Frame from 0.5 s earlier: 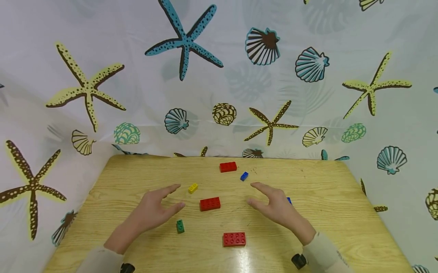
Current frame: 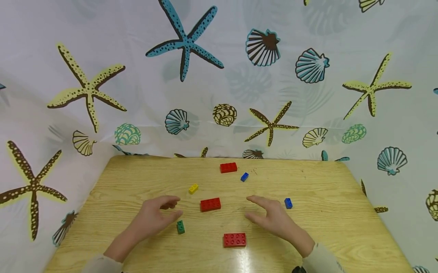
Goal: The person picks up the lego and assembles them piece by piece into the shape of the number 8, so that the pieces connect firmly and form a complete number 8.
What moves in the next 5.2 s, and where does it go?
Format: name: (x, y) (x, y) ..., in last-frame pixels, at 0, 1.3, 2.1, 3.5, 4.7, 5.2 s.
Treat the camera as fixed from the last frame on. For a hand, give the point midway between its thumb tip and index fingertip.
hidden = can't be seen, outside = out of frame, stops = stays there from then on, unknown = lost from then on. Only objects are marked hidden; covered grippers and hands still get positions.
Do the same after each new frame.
small green lego brick: (181, 227) (181, 227) (180, 225) (199, 229) (216, 234) (222, 238)
left hand: (175, 199) (177, 213) (176, 217) (194, 221) (209, 225) (214, 230)
right hand: (232, 198) (228, 227) stops

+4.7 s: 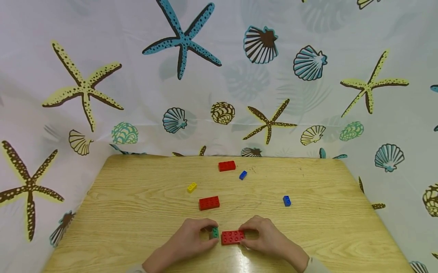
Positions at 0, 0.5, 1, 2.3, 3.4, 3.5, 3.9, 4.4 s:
small green lego brick: (215, 232) (221, 236) (221, 236) (225, 235) stops
left hand: (208, 224) (213, 229) (214, 228) (217, 226) stops

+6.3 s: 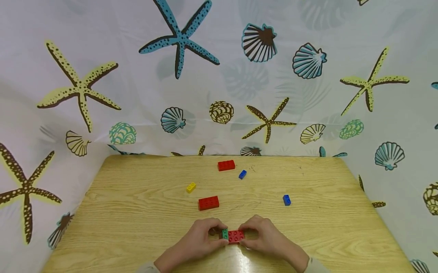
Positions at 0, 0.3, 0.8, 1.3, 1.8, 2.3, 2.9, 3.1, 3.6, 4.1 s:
right hand: (225, 226) (226, 226) (226, 225) (226, 225) (225, 226) (225, 226) (237, 207) (243, 201) (256, 191) (264, 188)

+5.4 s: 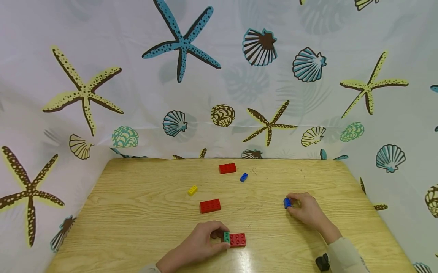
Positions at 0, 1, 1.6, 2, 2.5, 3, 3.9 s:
small blue lego brick: (287, 202) (283, 205) (273, 212) (266, 217) (260, 225) (254, 230) (249, 235)
right hand: (269, 195) (264, 198) (255, 205) (249, 209) (243, 216) (238, 222) (234, 225)

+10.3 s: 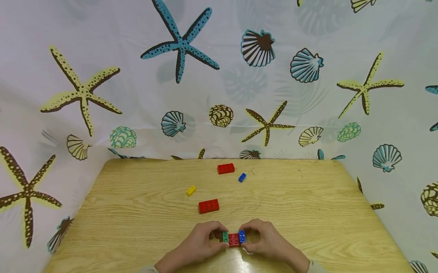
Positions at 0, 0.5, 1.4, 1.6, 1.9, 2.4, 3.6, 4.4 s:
left hand: (217, 229) (217, 228) (216, 225) (216, 225) (215, 223) (200, 206) (193, 200) (194, 201)

